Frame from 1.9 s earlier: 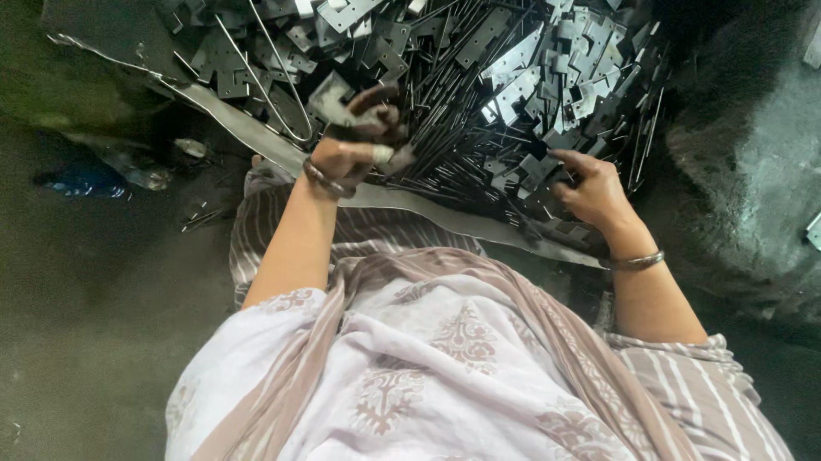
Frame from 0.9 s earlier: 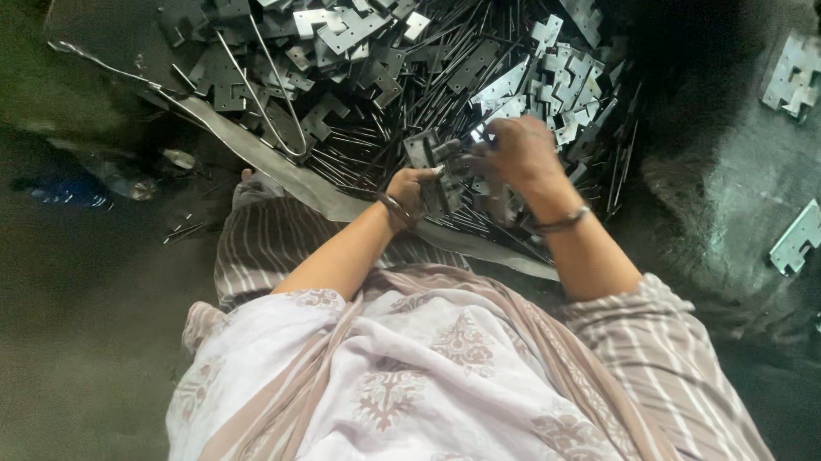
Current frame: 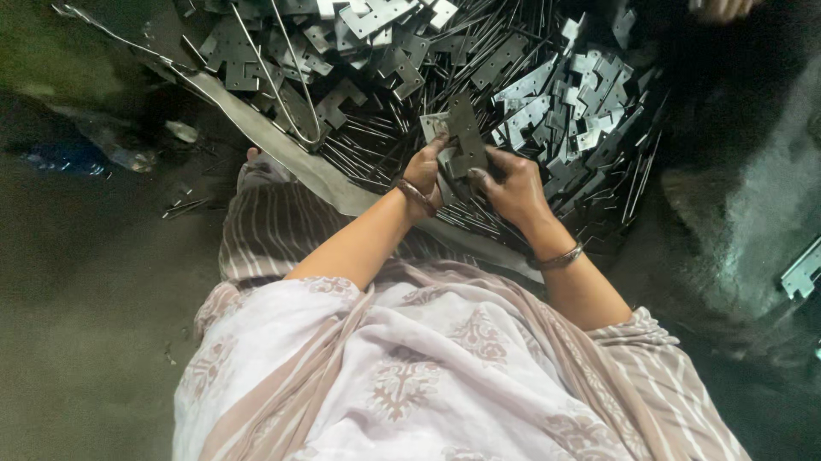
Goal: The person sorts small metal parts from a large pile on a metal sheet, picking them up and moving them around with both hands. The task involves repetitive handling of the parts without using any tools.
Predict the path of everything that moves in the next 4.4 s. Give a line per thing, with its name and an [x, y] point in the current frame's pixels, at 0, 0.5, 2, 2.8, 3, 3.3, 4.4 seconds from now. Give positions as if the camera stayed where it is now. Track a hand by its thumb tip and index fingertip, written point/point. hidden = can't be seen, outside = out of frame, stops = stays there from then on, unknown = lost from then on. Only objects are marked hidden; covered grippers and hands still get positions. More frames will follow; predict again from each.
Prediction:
notched steel hinge leaf: [439, 143] [439, 167] outside hidden hidden hidden hidden
notched steel hinge leaf: [467, 134] [499, 136] outside hidden hidden hidden hidden
notched steel hinge leaf: hidden hidden [406, 174] [409, 112] [410, 117] [412, 134] [653, 154]
notched steel hinge leaf: hidden hidden hidden [606, 160] [608, 146] [558, 154] [656, 147]
left hand: [448, 134]/[471, 140] [446, 156]/[460, 141] [400, 166]/[406, 159] [404, 113]/[404, 109] [410, 121]/[410, 118] [416, 140]/[423, 131] [411, 106]/[412, 80]
right hand: [481, 171]/[487, 142] [502, 173]/[504, 160] [576, 191]/[579, 160] [608, 175]/[620, 135] [597, 179]/[608, 130] [561, 152]/[557, 142] [655, 181]/[677, 153]

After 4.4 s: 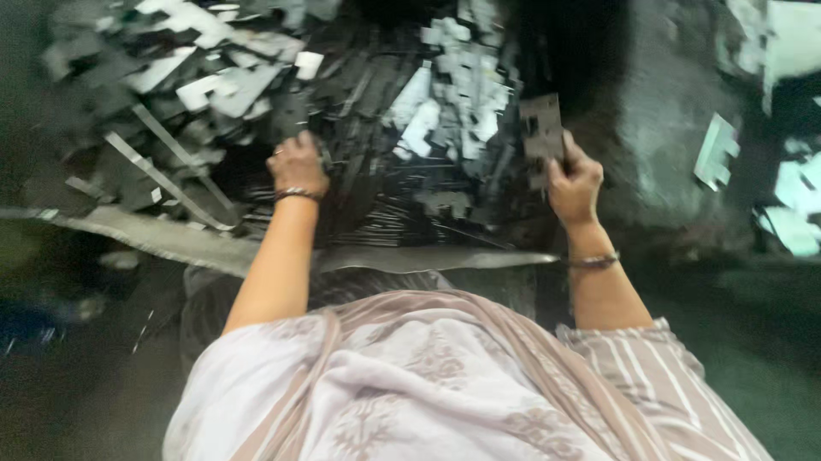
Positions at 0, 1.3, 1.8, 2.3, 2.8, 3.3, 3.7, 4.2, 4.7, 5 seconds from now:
notched steel hinge leaf: hidden [334, 190] [330, 161] [330, 192] [376, 176] [474, 154] [657, 125] [638, 126] stops
notched steel hinge leaf: hidden [459, 125] [456, 197] [418, 166] [383, 175] [474, 154] [657, 125] [638, 126] stops
notched steel hinge leaf: hidden hidden hidden hidden hidden [292, 99] [364, 191] [244, 156] [322, 187] [253, 154]
notched steel hinge leaf: hidden hidden hidden hidden hidden hidden hidden hidden [411, 194] [493, 134]
left hand: [314, 160]/[305, 137] [339, 185]/[329, 179] [321, 174]/[318, 162] [338, 182]/[352, 167] [364, 154]/[387, 165] [315, 126]/[301, 100] [350, 192]/[350, 178] [273, 163]/[258, 135] [339, 180]/[337, 179] [268, 146]/[259, 136]
right hand: [554, 158]/[563, 127] [472, 164]/[474, 153] [474, 200]/[476, 187] [441, 171]/[422, 158] [396, 214]/[372, 173] [497, 165]/[484, 140] [636, 147]/[666, 100] [441, 184]/[445, 156] [455, 190]/[450, 184] [504, 158]/[506, 137]

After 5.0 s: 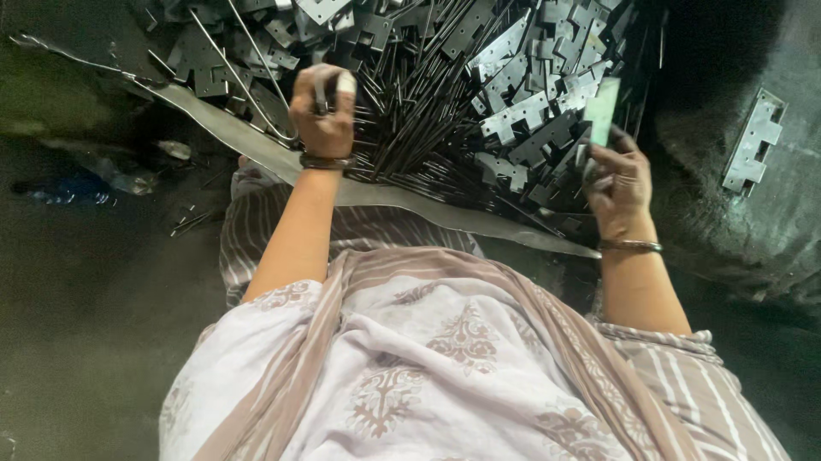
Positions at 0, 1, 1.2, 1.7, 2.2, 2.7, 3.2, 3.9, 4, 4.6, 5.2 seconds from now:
notched steel hinge leaf: [327, 92] [596, 123] [661, 128] [641, 142] [775, 131] [787, 159] [787, 159] [787, 159] [787, 159] [787, 159] hidden
notched steel hinge leaf: [600, 118] [596, 123] [661, 128] [641, 142] [775, 131] [787, 159] [787, 159] [787, 159] [787, 159] [787, 159] hidden
notched steel hinge leaf: hidden hidden hidden [366, 110] [416, 174] [390, 142] [352, 84] [402, 128] [417, 131] [594, 148] [764, 94]
notched steel hinge leaf: hidden hidden hidden hidden hidden hidden [516, 96] [443, 108] [423, 137] [594, 148] [764, 94]
notched steel hinge leaf: hidden hidden hidden hidden hidden hidden hidden hidden hidden [347, 62] [417, 118]
left hand: [335, 84]/[327, 71] [361, 94]/[350, 48] [337, 75]/[330, 68] [365, 146]/[354, 126] [394, 180]/[401, 146] [376, 160]/[370, 142] [357, 78]/[360, 62] [389, 99]/[408, 96] [419, 103]/[435, 115] [350, 84]/[345, 62] [415, 122]/[416, 110]
right hand: [586, 144]/[593, 121] [611, 153]/[605, 115] [669, 172]/[675, 133] [669, 186]/[676, 153] [747, 151]/[759, 120] [500, 134]/[495, 112] [503, 130]/[501, 115] [467, 147]/[462, 104] [446, 170]/[436, 119] [607, 170]/[620, 133] [716, 140]/[762, 92]

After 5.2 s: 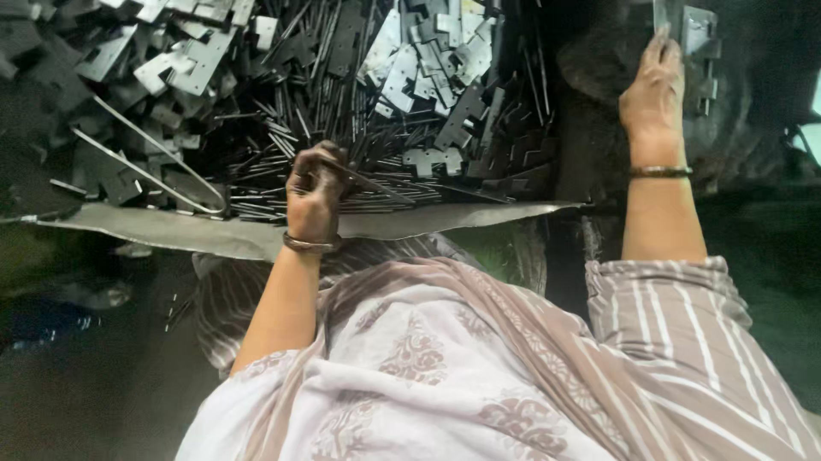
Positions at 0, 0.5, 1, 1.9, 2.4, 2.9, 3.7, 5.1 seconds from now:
notched steel hinge leaf: [667, 26] [652, 67] hidden hidden hidden hidden hidden hidden
notched steel hinge leaf: [667, 26] [652, 67] hidden hidden hidden hidden hidden hidden
notched steel hinge leaf: [327, 166] [248, 150] [284, 143] [380, 187] [381, 160] outside [727, 81] hidden
notched steel hinge leaf: hidden [442, 109] [456, 141] [400, 194] [381, 160] outside [727, 81] hidden
left hand: [332, 168]/[328, 157] [258, 154]/[249, 140] [297, 143]/[303, 133] [383, 169]/[400, 159] [329, 174]/[322, 153] [243, 188]/[250, 170] [328, 184]/[335, 169] [236, 203]/[168, 138]
right hand: [640, 82]/[666, 23] [463, 142]/[458, 141] [485, 135]/[478, 127] [439, 192]/[397, 190] [422, 175]/[404, 137] [798, 73]/outside [420, 122]/[378, 101] [406, 101]/[393, 88]

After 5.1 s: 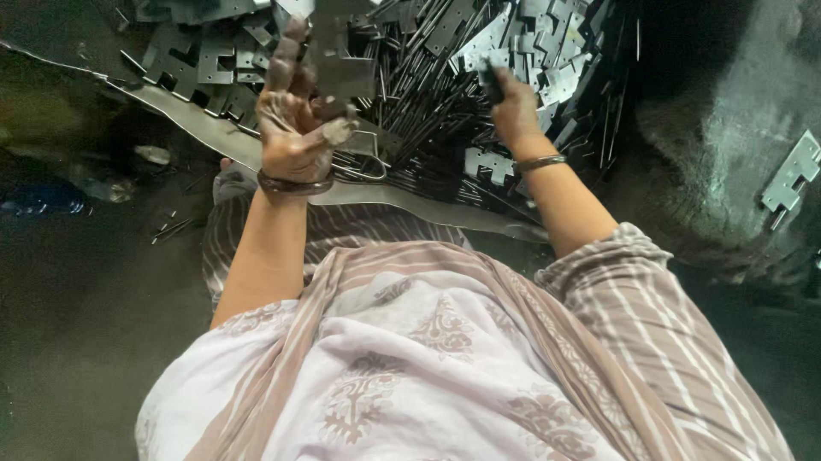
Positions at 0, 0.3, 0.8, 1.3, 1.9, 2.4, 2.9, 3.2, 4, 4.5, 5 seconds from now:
U-shaped metal rod: [346, 147] [346, 147] [346, 147] [346, 147] [346, 147] [346, 147] [346, 147] [346, 147] [356, 111] [352, 227] [294, 9]
notched steel hinge leaf: [336, 58] [254, 88] [405, 136] [574, 88] [766, 125] [766, 125] [766, 125] [766, 125] hidden hidden hidden
notched steel hinge leaf: [493, 83] [480, 93] [436, 82] [574, 88] [766, 125] [766, 125] [766, 125] [766, 125] hidden hidden hidden
notched steel hinge leaf: hidden hidden hidden hidden [260, 65] [414, 106] [396, 88] [421, 132] [767, 108] [751, 119] [751, 119]
notched steel hinge leaf: hidden hidden hidden hidden hidden [535, 71] [584, 99] [440, 137] [767, 108] [751, 119] [751, 119]
left hand: [340, 129]/[300, 36] [292, 107]/[263, 41] [388, 107]/[412, 98] [397, 136]/[389, 92] [272, 79]/[261, 57] [419, 123]/[405, 92] [418, 108]/[417, 96] [425, 118]/[442, 114] [403, 154]/[367, 138] [448, 111]/[444, 111] [408, 132]/[404, 108]
right hand: [494, 91]/[487, 73] [485, 106]/[474, 86] [440, 107]/[433, 85] [596, 114]/[598, 80] [617, 97]/[630, 55] [530, 98]/[541, 52] [587, 84]/[577, 74] [455, 158]/[444, 122] [760, 140]/[794, 101] [509, 116]/[477, 141] [436, 79]/[434, 18]

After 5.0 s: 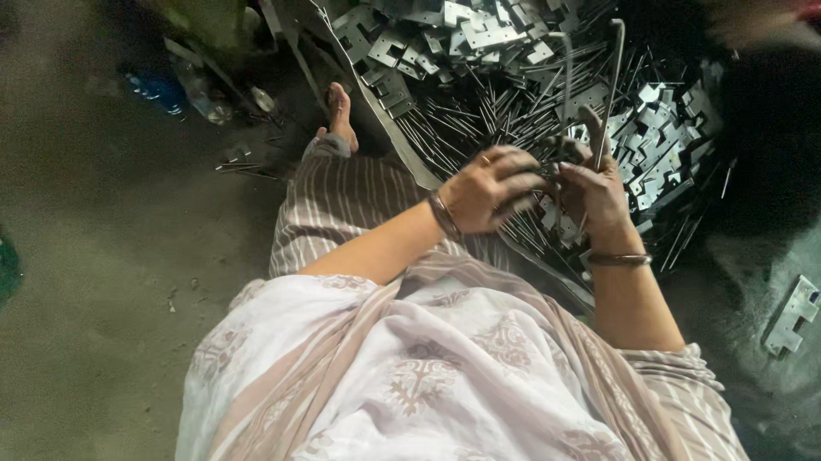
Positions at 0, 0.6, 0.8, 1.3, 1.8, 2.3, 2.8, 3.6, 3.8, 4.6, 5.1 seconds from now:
U-shaped metal rod: [590, 102] [438, 36] [406, 28] [442, 62] [527, 111] [463, 107] [502, 96] [633, 202] [698, 189] outside [517, 13]
left hand: [524, 202]/[531, 182] [397, 76]/[405, 40] [393, 80]/[400, 41] [394, 64]/[400, 23] [392, 64]/[403, 22] [491, 168]/[497, 94] [504, 153]/[515, 69] [585, 200]/[658, 173] [523, 119]/[561, 86] [446, 94]/[441, 63] [468, 89]/[443, 38]
right hand: [567, 170]/[584, 122] [452, 78]/[465, 39] [425, 66]/[435, 27] [472, 103]/[468, 61] [589, 167]/[573, 110] [527, 164]/[512, 119] [528, 126]/[516, 93] [635, 227]/[659, 185] [666, 226]/[694, 182] outside [547, 87]/[550, 27]

